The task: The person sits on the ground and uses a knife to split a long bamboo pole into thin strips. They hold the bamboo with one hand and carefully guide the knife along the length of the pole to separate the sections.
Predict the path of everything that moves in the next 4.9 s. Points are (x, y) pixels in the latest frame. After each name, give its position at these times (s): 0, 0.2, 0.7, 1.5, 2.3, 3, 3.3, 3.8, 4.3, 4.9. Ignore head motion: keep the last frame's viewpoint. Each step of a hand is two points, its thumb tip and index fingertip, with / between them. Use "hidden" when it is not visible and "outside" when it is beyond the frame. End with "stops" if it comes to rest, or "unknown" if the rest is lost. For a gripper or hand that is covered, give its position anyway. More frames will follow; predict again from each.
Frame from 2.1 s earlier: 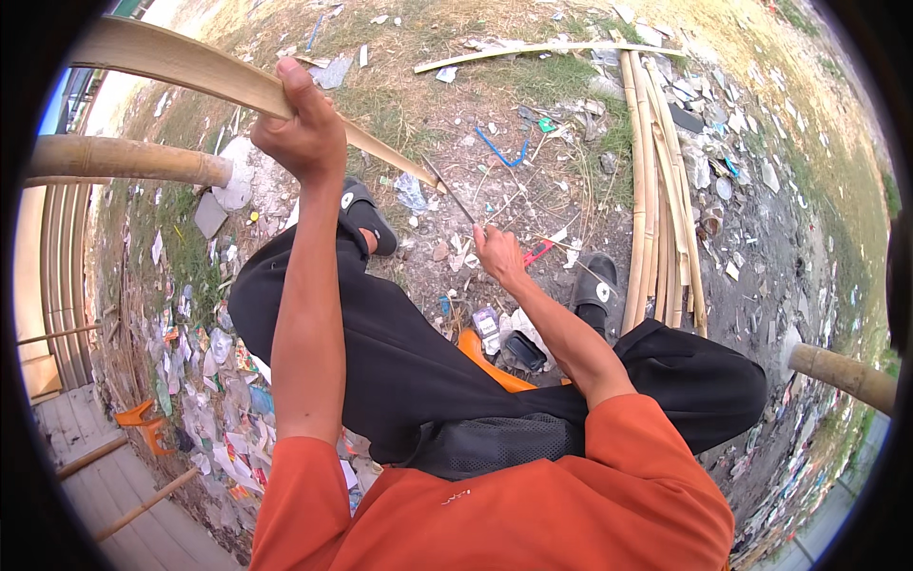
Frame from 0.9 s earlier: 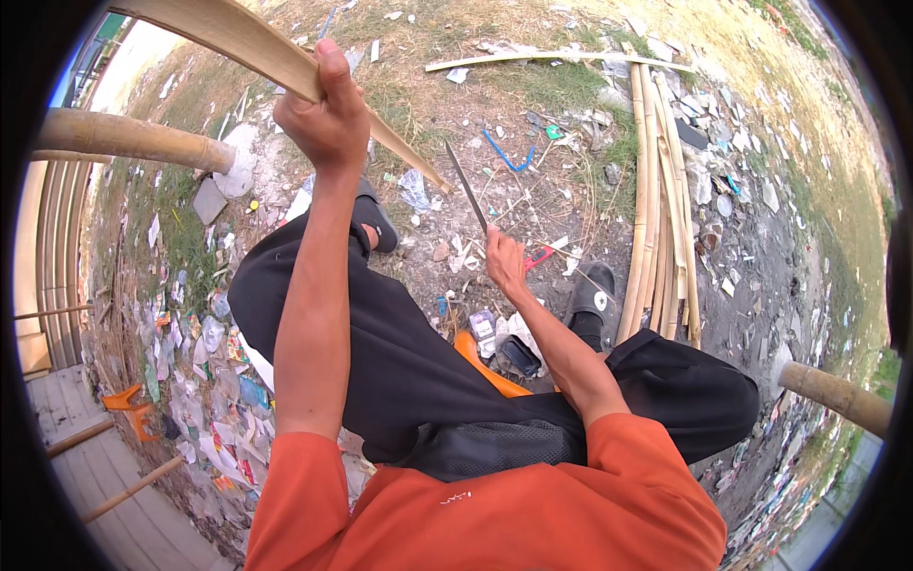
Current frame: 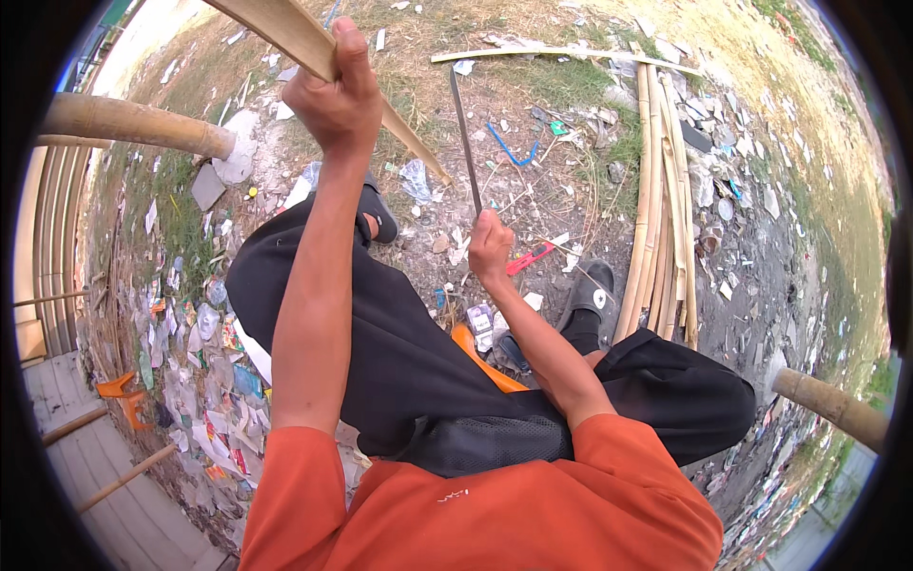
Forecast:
long split bamboo strip: (387, 116) (380, 116) (376, 118) (377, 123) (356, 125) (388, 110) (397, 109) (390, 104) (401, 102) (410, 103)
machete with wooden handle: (472, 171) (468, 219) (459, 216) (456, 178) (468, 223) (521, 160) (531, 149) (466, 178) (486, 171) (495, 196)
left hand: (342, 29)/(362, 66) (338, 23)/(359, 65) (330, 25)/(349, 58) (334, 29)/(351, 58) (305, 39)/(326, 66) (356, 34)/(377, 64) (362, 24)/(384, 67) (348, 24)/(374, 68) (361, 20)/(384, 64) (369, 14)/(393, 64)
right hand: (480, 215)/(476, 233) (480, 238)/(485, 252) (473, 230)/(472, 247) (472, 220)/(475, 238) (481, 243)/(483, 261) (533, 188)/(535, 210) (542, 179)/(533, 209) (484, 207)/(490, 229) (497, 206)/(501, 230) (496, 217)/(498, 236)

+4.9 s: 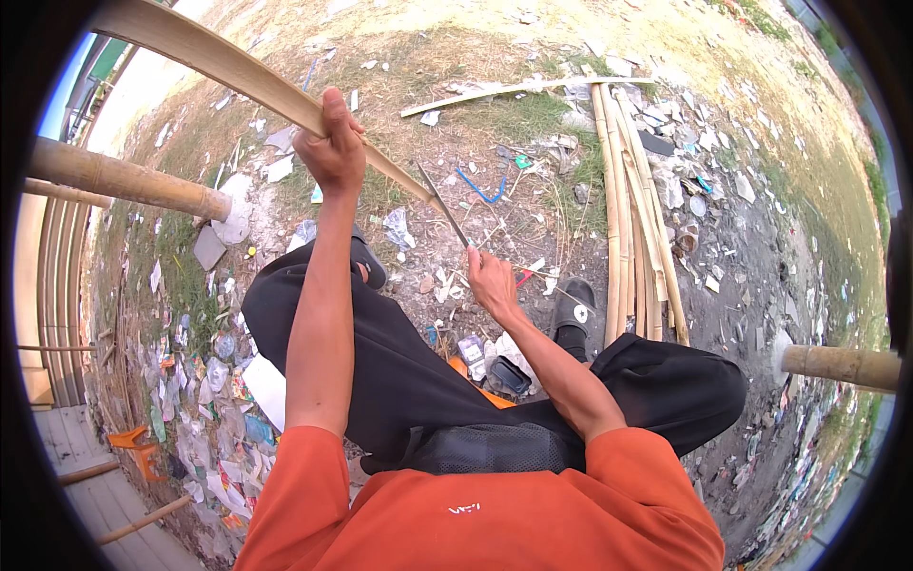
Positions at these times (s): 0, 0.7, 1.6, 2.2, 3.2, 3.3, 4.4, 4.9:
long split bamboo strip: (369, 153) (373, 142) (321, 126) (472, 109) outside (344, 10) (315, 103) (323, 136)
machete with wooden handle: (454, 223) (454, 215) (535, 217) stops
red utility knife: (524, 277) (524, 277) (496, 293) (575, 51) (457, 41) (499, 133) (428, 203) (420, 206)
left hand: (328, 85)/(354, 122) (336, 79)/(359, 121) (271, 82)/(277, 83) (346, 119)/(369, 133) outside outside (237, 23)/(295, 40) (197, 63)/(256, 96)
right hand: (468, 244)/(473, 262) (472, 249)/(481, 264) (515, 287)/(513, 281) (569, 83)/(532, 73) (454, 75)/(458, 80) (508, 149)/(513, 145) (440, 227)/(445, 220) (417, 234)/(431, 233)

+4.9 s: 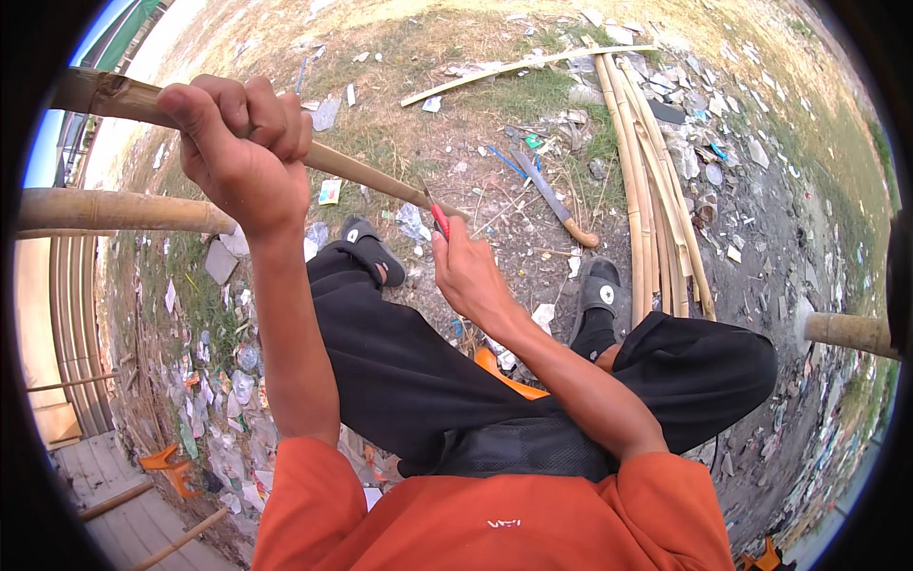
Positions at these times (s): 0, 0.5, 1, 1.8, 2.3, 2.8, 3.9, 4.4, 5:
long split bamboo strip: (321, 157) (329, 181) (330, 171) (363, 194) (369, 193) (349, 197) (367, 169) (344, 194) (367, 182)
machete with wooden handle: (553, 201) (553, 201) (553, 201) (553, 201) (553, 201) (553, 201) (542, 176) (450, 179) (477, 187)
red utility knife: (441, 221) (441, 225) (477, 242) (436, 216) (450, 229) (467, 246) (563, 300) stops
left hand: (161, 101)/(237, 122) (145, 128)/(223, 147) (220, 130)/(304, 131) (219, 164)/(283, 187) (241, 154)/(307, 176) (220, 152)/(281, 180) (246, 114)/(303, 148) (241, 138)/(298, 162) (255, 114)/(311, 151)
right hand: (435, 238)/(450, 235) (446, 242)/(453, 238) (458, 211)/(453, 222) (432, 228)/(442, 229) (444, 230)/(455, 237) (461, 218)/(463, 238) (550, 207)/(541, 213) (484, 255)/(491, 265) (486, 258)/(489, 275)

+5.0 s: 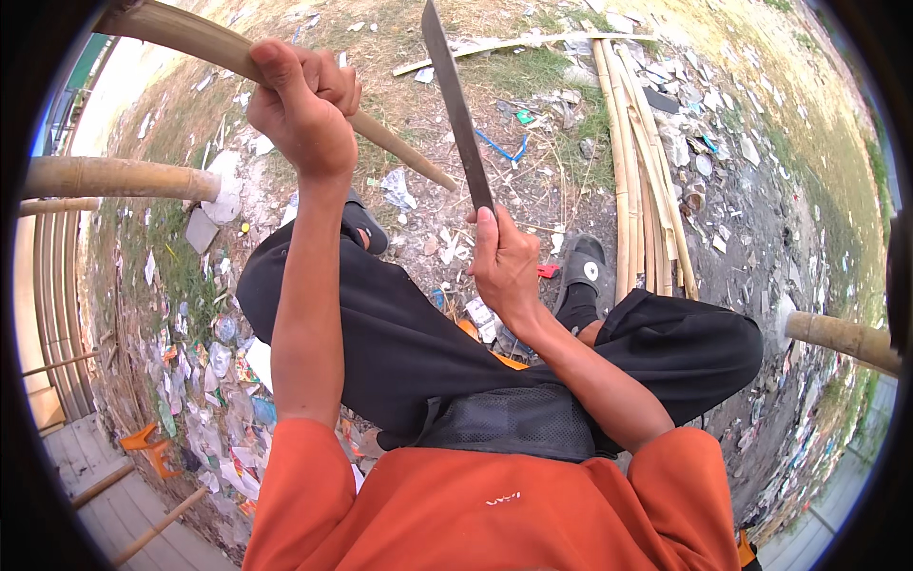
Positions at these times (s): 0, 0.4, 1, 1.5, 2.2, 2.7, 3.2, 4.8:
long split bamboo strip: (361, 123) (383, 120) (396, 117) (387, 122) (384, 108) (383, 102) (391, 99) (379, 99)
machete with wooden handle: (468, 150) (455, 148) (459, 181) (454, 154) (486, 202) (462, 181) (474, 187) (467, 178)
left hand: (256, 46)/(306, 91) (290, 47)/(328, 95) (299, 45)/(335, 98) (302, 49)/(341, 99) (296, 37)/(330, 85) (287, 33)/(322, 86) (296, 24)/(333, 83) (290, 25)/(325, 70)
right hand: (474, 219)/(476, 237) (479, 215)/(482, 230) (475, 220)/(481, 234) (481, 202)/(484, 221) (497, 225)/(506, 233) (482, 218)/(485, 235) (484, 210)/(487, 222) (481, 206)/(485, 220)

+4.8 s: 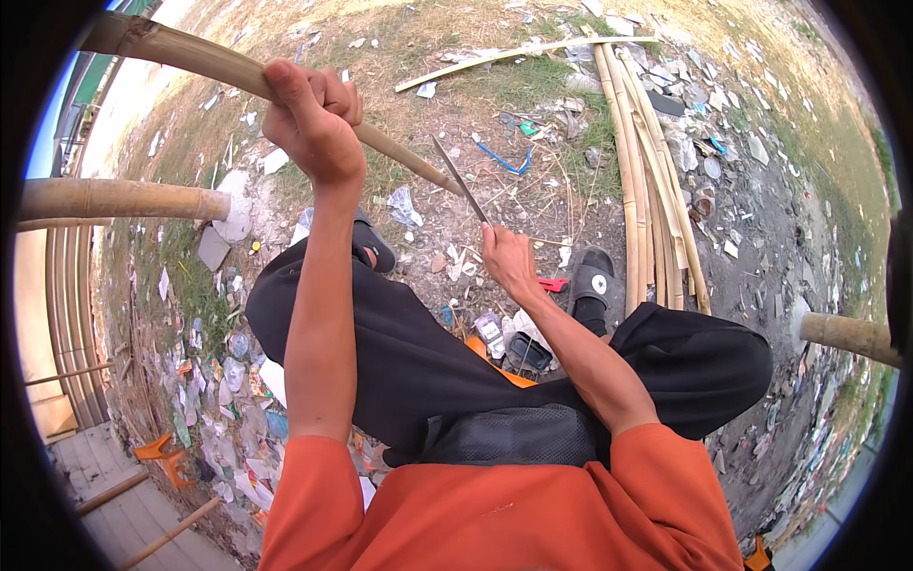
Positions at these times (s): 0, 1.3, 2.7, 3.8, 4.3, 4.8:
long split bamboo strip: (364, 131) (366, 128) (350, 127) (269, 80) (272, 75) (277, 68)
machete with wooden handle: (469, 197) (478, 200) (439, 194) (480, 161) (451, 164) (452, 195)
left hand: (268, 64)/(311, 104) (263, 65)/(308, 105) (243, 69)/(288, 111) (281, 69)/(319, 108) (278, 77)/(327, 112) (279, 69)/(324, 106)
right hand: (485, 224)/(490, 238) (490, 225)/(499, 236) (453, 234)/(459, 247) (483, 219)/(480, 233) (476, 227)/(478, 243) (473, 232)/(480, 244)

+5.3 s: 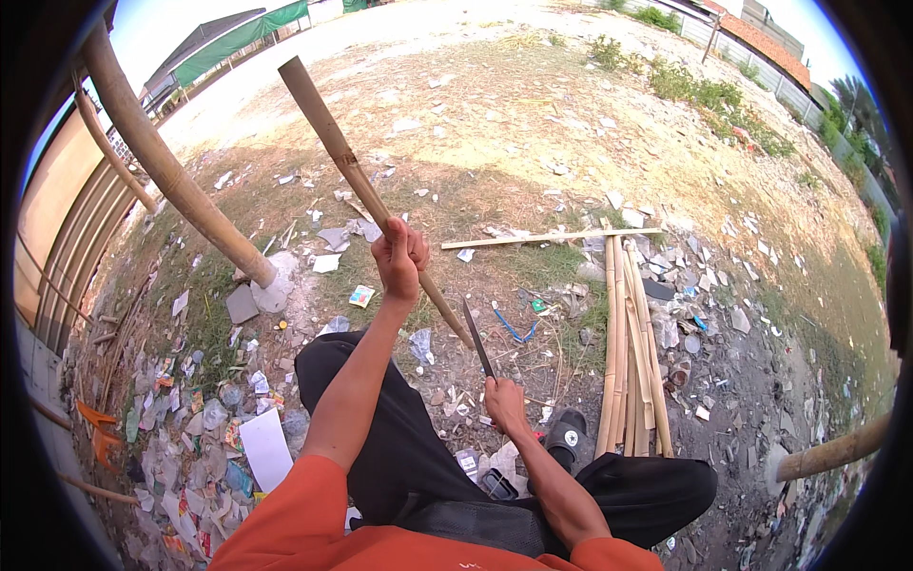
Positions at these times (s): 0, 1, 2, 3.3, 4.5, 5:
long split bamboo strip: (379, 213) (376, 228) (390, 214) (395, 226) (380, 225) (379, 229)
machete with wooden handle: (482, 353) (482, 318) (478, 305) (500, 297) (464, 348) (480, 371)
left hand: (392, 219)/(405, 250) (390, 216)/(401, 252) (396, 213)/(407, 247) (419, 210)/(419, 232) (397, 214)/(401, 252) (391, 208)/(397, 245)
right hand: (489, 373)/(491, 388) (495, 354)/(487, 374) (479, 357)/(478, 372) (500, 338)/(499, 358) (472, 375)/(476, 387) (485, 390)/(485, 405)

